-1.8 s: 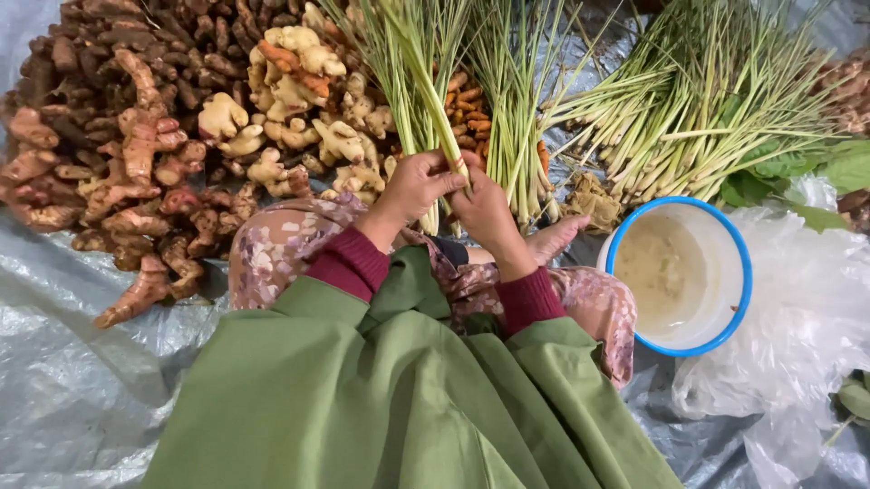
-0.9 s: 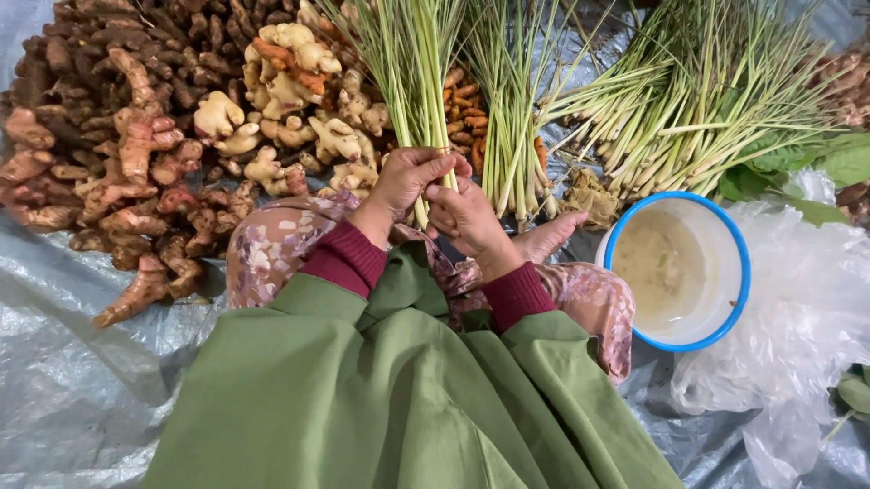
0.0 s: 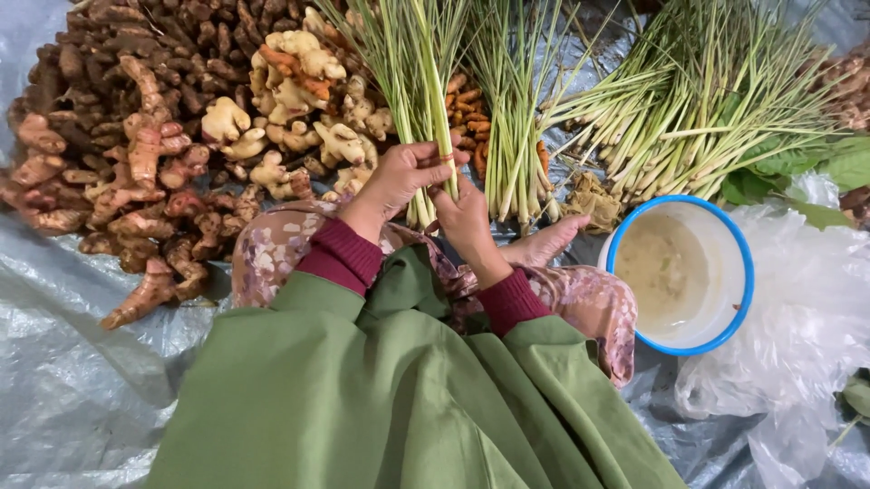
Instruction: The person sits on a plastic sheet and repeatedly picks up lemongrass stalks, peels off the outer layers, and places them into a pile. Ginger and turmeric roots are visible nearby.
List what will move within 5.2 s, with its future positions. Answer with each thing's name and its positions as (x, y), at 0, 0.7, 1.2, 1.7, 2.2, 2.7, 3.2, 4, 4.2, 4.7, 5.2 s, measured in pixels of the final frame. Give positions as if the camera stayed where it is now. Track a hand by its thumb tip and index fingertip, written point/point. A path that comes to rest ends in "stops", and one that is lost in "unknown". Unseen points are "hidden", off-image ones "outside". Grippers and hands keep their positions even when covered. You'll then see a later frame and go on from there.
lemongrass bundle: (434, 92) (408, 94) (426, 95) (423, 97) (416, 112) (417, 111) (417, 111) hidden hidden hidden hidden
lemongrass bundle: hidden hidden hidden hidden (528, 112) (532, 104) (504, 96) (422, 95) stops
left hand: (459, 172)/(459, 142) (427, 134)/(422, 114) (444, 155)/(439, 136) (438, 142)/(418, 131) (450, 176)/(435, 159) (452, 189)/(448, 165) (456, 150)/(466, 140) (436, 139)/(442, 136) (435, 141)/(441, 138) (439, 148)/(447, 146) (440, 150)/(448, 147)
right hand: (433, 187)/(435, 189) (419, 193)/(422, 196) (423, 194)/(426, 197) (417, 190)/(430, 194) (500, 180)/(527, 173) (523, 167)/(535, 169) (490, 154)/(486, 150) (490, 183)/(479, 177) (499, 171)/(502, 170) (513, 170)/(527, 164) (517, 173)/(520, 175)

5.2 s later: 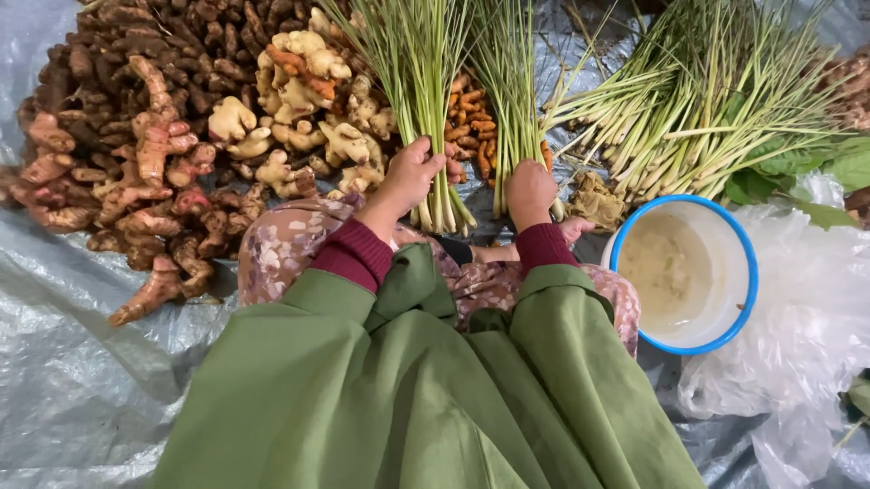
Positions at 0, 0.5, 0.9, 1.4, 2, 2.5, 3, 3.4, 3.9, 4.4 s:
lemongrass bundle: (427, 103) (434, 97) (443, 100) (415, 90) (393, 97) (390, 98) (370, 99) (368, 97) (402, 100) (404, 102)
left hand: (442, 154)/(450, 150) (442, 157)/(426, 140) (452, 162)/(442, 148) (442, 142)/(447, 133) (439, 150)/(435, 145) (462, 157)/(455, 149) (432, 137)/(431, 133) (433, 139)/(432, 134) (461, 168)/(457, 158) (464, 170)/(461, 159)
right hand: (518, 176)/(521, 178) (501, 152)/(501, 121) (455, 171)/(464, 154) (437, 166)/(457, 161) (441, 196)/(451, 177) (527, 152)/(474, 155) (496, 174)/(497, 168) (482, 184)/(485, 180) (471, 162)/(475, 144) (473, 169)/(474, 164)

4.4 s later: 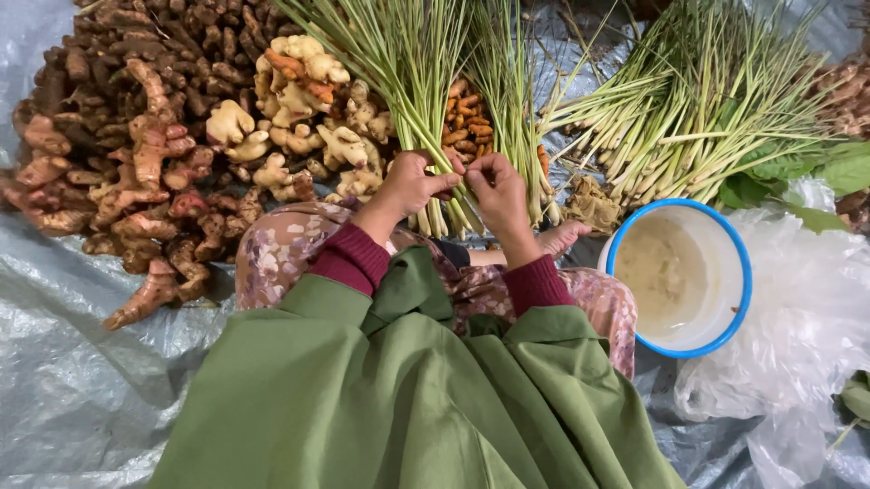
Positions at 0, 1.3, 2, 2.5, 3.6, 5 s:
lemongrass bundle: (402, 106) (417, 134) (422, 134) (417, 134) (424, 142) (334, 132)
red rubber band: (464, 174) (470, 195) (468, 191) (479, 193) (474, 197) (439, 187)
left hand: (462, 174)/(459, 162) (471, 196)/(471, 187) (460, 191)/(461, 184) (464, 193)/(469, 188) (478, 214)/(479, 205) (426, 157)/(427, 153)
right hand: (471, 172)/(472, 168) (475, 200)/(479, 188) (499, 188)/(499, 191) (493, 189)/(500, 200) (488, 198)/(489, 177) (449, 209)/(477, 220)

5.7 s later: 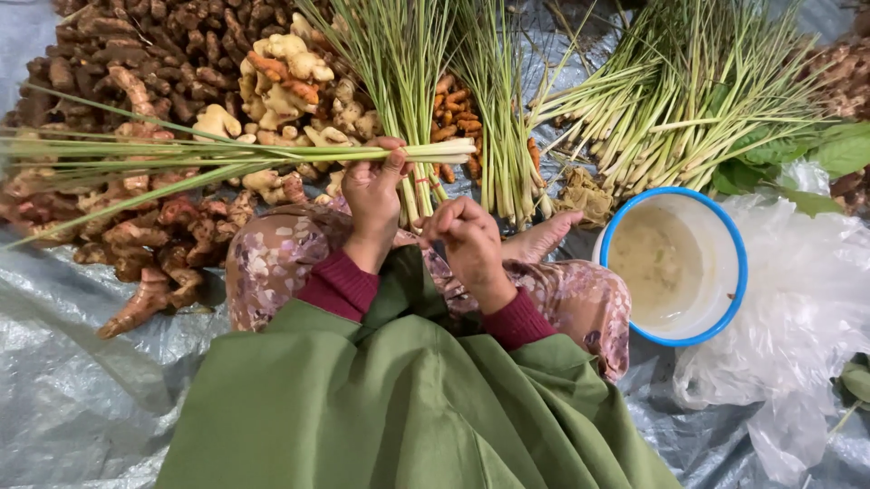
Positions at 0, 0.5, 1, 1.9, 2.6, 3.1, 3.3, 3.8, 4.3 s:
lemongrass bundle: (306, 155) (326, 124) (326, 142) (336, 120) (324, 156) (343, 131) (342, 123) (338, 117) (333, 122)
red rubber band: (415, 183) (442, 179) (444, 177) (448, 173) (442, 167) (443, 178) (439, 176) (427, 175) (432, 172)
left hand: (397, 151)/(396, 148) (416, 156)/(414, 155) (448, 178)/(451, 169) (421, 157)/(420, 153) (417, 160)/(415, 160) (420, 163)/(420, 159) (418, 159)/(418, 156) (422, 163)/(420, 160) (414, 158)/(412, 154)
right hand: (452, 224)/(445, 228) (510, 181)/(499, 173) (457, 207)/(448, 190) (527, 180)/(519, 153) (481, 203)/(480, 190) (503, 193)/(497, 183) (496, 195)/(485, 172) (505, 203)/(489, 171) (527, 201)/(527, 180)

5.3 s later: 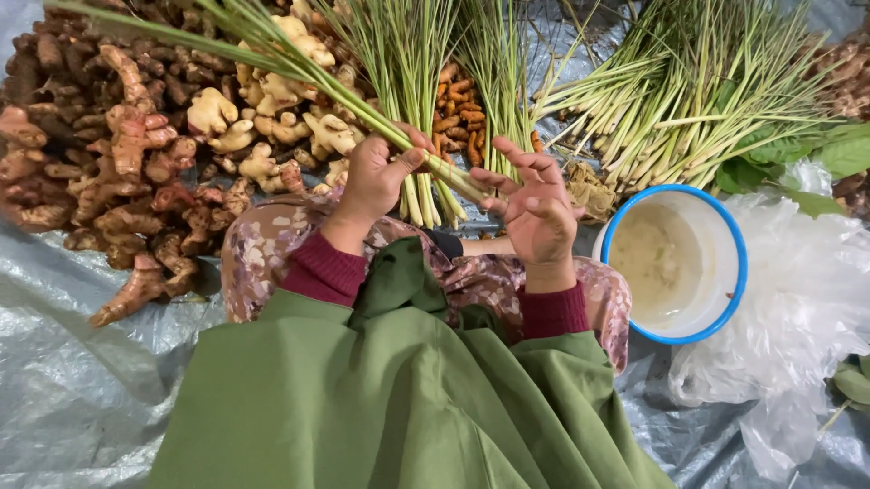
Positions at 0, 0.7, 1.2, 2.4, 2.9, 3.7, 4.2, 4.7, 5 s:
lemongrass bundle: (348, 101) (398, 114) (404, 109) (442, 104) (429, 107) (388, 101) (396, 110) (411, 111) (404, 111)
red rubber band: (432, 163) (444, 191) (442, 184) (453, 170) (445, 166) (417, 154) hidden hidden hidden
left hand: (423, 149)/(422, 144) (450, 169)/(448, 162) (451, 164)/(451, 155) (465, 190)/(459, 161) (440, 158)/(444, 146) (418, 142)/(420, 134) (420, 158)/(403, 145) (419, 158)/(400, 131) (422, 151)/(401, 130)
right hand: (525, 205)/(519, 163) (458, 194)/(451, 186) (437, 215)/(448, 211) (435, 205)/(443, 204) (426, 211)/(430, 206) (476, 175)/(462, 175) (424, 198)/(431, 178) (449, 171)/(449, 163) (515, 166)/(540, 160)

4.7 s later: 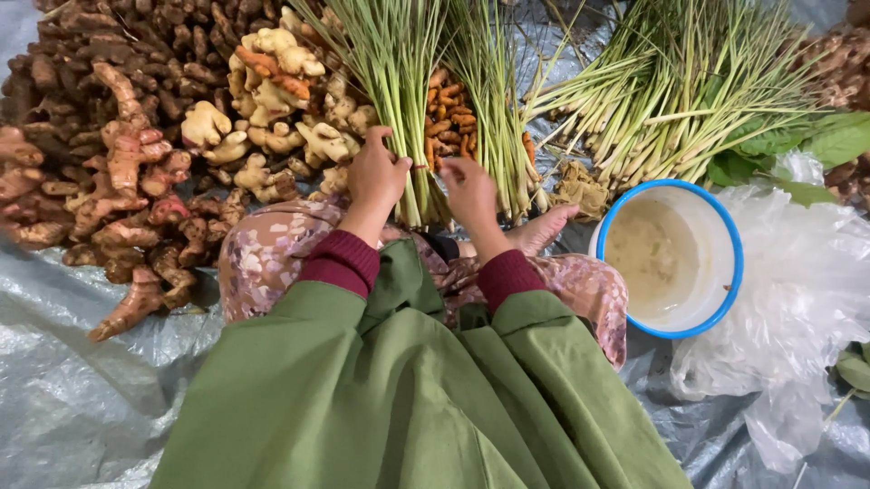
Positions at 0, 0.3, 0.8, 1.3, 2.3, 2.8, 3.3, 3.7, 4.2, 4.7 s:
lemongrass bundle: hidden (508, 118) (508, 118) (501, 114) (559, 111) (445, 106) (404, 99) (396, 100) (363, 112) (375, 122)
left hand: (409, 162)/(390, 136) (412, 154)/(390, 135) (402, 146)/(391, 127) (431, 161)/(437, 158) (471, 206)/(481, 200) (451, 175)/(464, 172) (428, 155)/(435, 134) (397, 141)/(426, 128) (383, 149)/(410, 139) (407, 165)/(422, 162)
right hand: (440, 174)/(439, 166) (506, 166)/(530, 160) (514, 171)/(528, 168) (518, 149)/(511, 157) (522, 146)/(502, 139) (475, 166)/(460, 173) (467, 167)/(456, 166) (430, 189)/(422, 201) (471, 168)/(426, 174) (490, 174)/(432, 165)

